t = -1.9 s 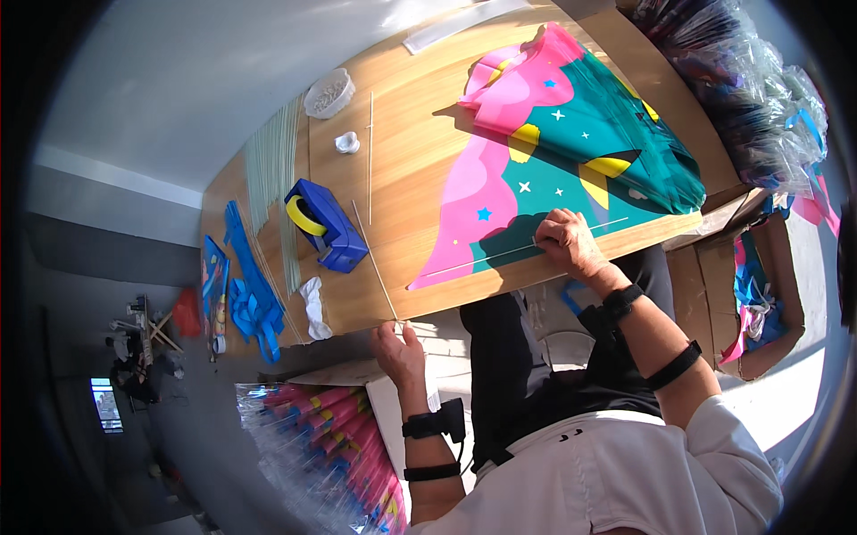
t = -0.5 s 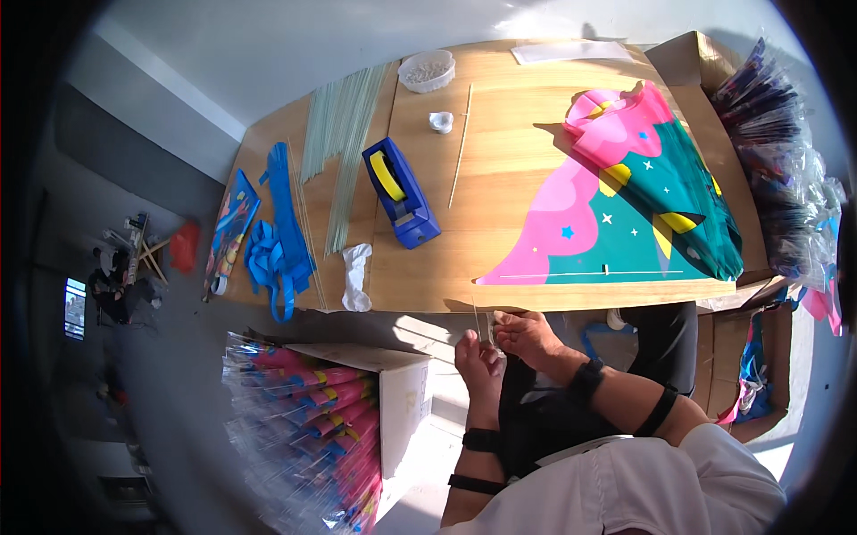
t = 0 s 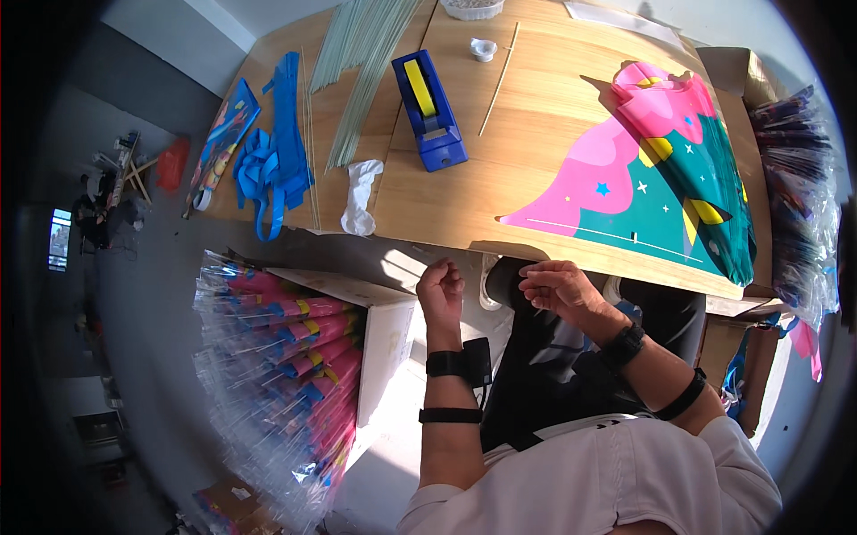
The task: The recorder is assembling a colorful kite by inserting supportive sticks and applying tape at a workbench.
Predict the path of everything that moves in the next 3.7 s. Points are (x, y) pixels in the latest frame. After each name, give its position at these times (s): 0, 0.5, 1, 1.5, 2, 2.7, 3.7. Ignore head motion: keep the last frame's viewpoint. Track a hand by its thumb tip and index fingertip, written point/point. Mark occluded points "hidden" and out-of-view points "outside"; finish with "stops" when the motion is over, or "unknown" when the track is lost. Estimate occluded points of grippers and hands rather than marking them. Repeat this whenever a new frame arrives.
thin wooden stick: hidden hidden hidden hidden (447, 318) (473, 338) (474, 268)
left hand: (444, 268)/(447, 264) (454, 353)/(455, 353) (477, 258)/(470, 254) (487, 266)/(483, 267) (439, 396)/(453, 403) (462, 424)/(469, 442) (415, 115)/(415, 122)
right hand: (529, 273)/(524, 274) (595, 286)/(589, 286) (628, 306)/(624, 304) (637, 310)/(631, 308) (524, 340)/(520, 337) (469, 367)/(473, 372) (478, 289)/(485, 297)

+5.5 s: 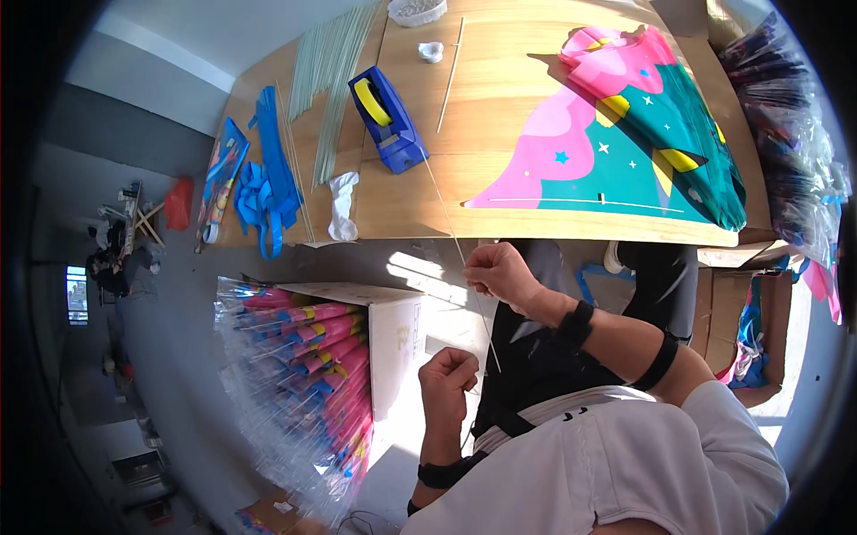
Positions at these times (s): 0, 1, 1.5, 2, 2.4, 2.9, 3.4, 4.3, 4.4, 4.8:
thin wooden stick: (463, 262) (444, 188) (448, 192) (445, 193) (445, 192) (449, 194) (443, 183) (435, 176) stops
long strip of clear tape: (428, 254) (424, 242) (426, 244) (419, 253) (419, 252) (420, 255) (422, 257) (593, 213) stops
left hand: (476, 360)/(471, 361) (476, 362)/(473, 361) (475, 366)/(472, 366) (459, 366)/(455, 366) (461, 366)/(457, 367) (460, 373)/(457, 372) (421, 377)/(419, 375) (470, 210)/(469, 212) (473, 207)/(471, 208) (476, 203)/(475, 201)
right hand: (464, 269)/(469, 276) (400, 150)/(407, 152) (405, 156)/(412, 161) (399, 152)/(407, 153) (397, 152)/(403, 156) (404, 162)/(411, 166) (437, 153)/(443, 154) (687, 223)/(692, 229) (689, 218)/(693, 223) (692, 213)/(695, 219)

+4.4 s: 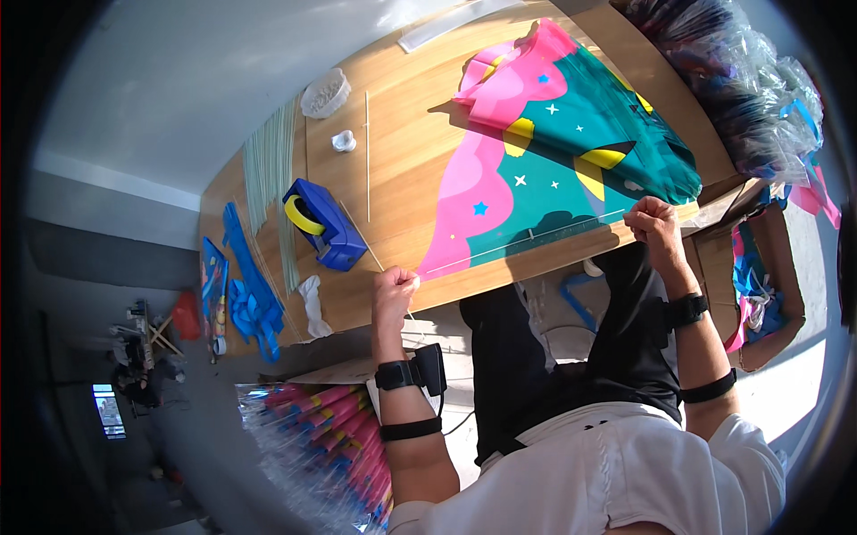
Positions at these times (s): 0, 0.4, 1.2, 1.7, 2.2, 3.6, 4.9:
left hand: (418, 280)/(416, 282) (420, 275)/(418, 274) (419, 274)/(415, 272) (418, 275)/(414, 272) (414, 276)/(410, 273) (414, 277)/(409, 273) (413, 276)/(403, 267)

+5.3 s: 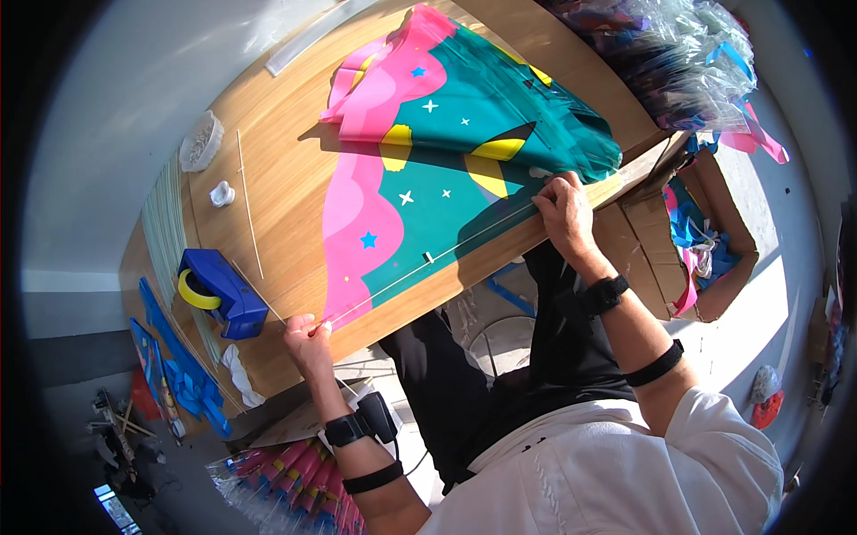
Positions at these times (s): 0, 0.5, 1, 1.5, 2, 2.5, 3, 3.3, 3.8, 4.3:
left hand: (325, 323)/(311, 316) (327, 324)/(312, 316) (329, 322)/(313, 314) (329, 321)/(312, 313) (327, 321)/(312, 312) (324, 319)/(306, 313) (330, 322)/(303, 313) (332, 325)/(309, 319) (320, 331)/(299, 321) (440, 299)/(404, 267)

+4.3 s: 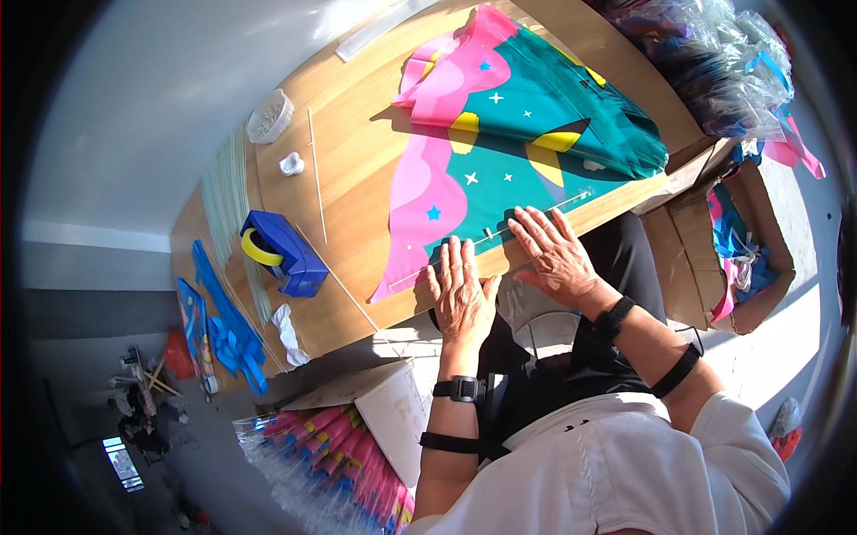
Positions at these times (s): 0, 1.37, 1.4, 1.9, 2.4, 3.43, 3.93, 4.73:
short piece of clear tape: hidden hidden hidden (295, 291) (284, 290) (278, 305) (316, 303) (469, 234)
left hand: (492, 276)/(462, 242) (280, 279)/(281, 282) (280, 279)/(280, 282) (299, 292)/(298, 295) (281, 289)/(266, 290) (290, 295)/(272, 302) (317, 297)/(313, 304) (460, 236)/(448, 228)
right hand: (519, 278)/(516, 220) (528, 214)/(525, 185) stops

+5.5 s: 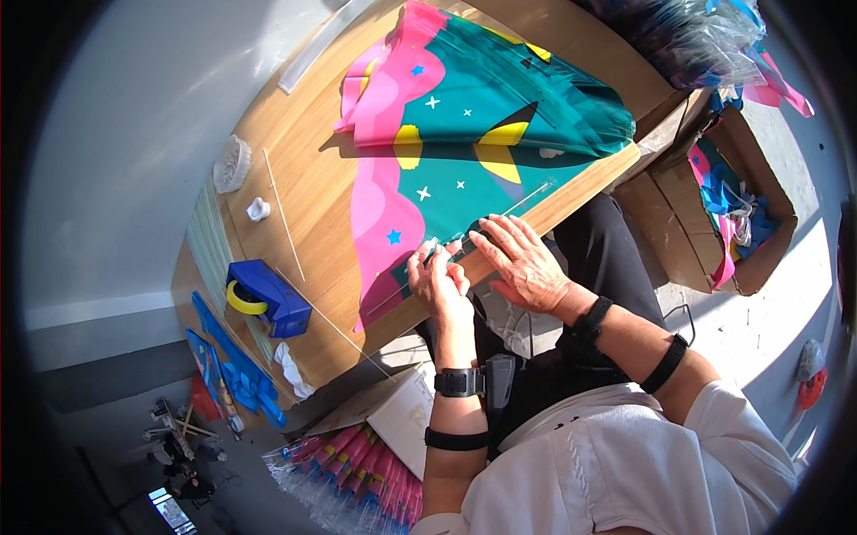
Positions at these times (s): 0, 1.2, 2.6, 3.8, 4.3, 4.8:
thin wooden stick: (336, 330) (336, 330) (336, 330) (336, 330) (322, 309) (306, 337)
left hand: (436, 245)/(432, 247) (424, 255)/(437, 261) (430, 274)/(421, 259) (471, 277)/(429, 251) (373, 344)/(355, 351) (367, 368)/(375, 361)
right hand: (496, 284)/(478, 234) (486, 269)/(458, 237) (476, 275)/(451, 244) (486, 269)/(458, 238) (497, 265)/(464, 232) (515, 274)/(471, 231)

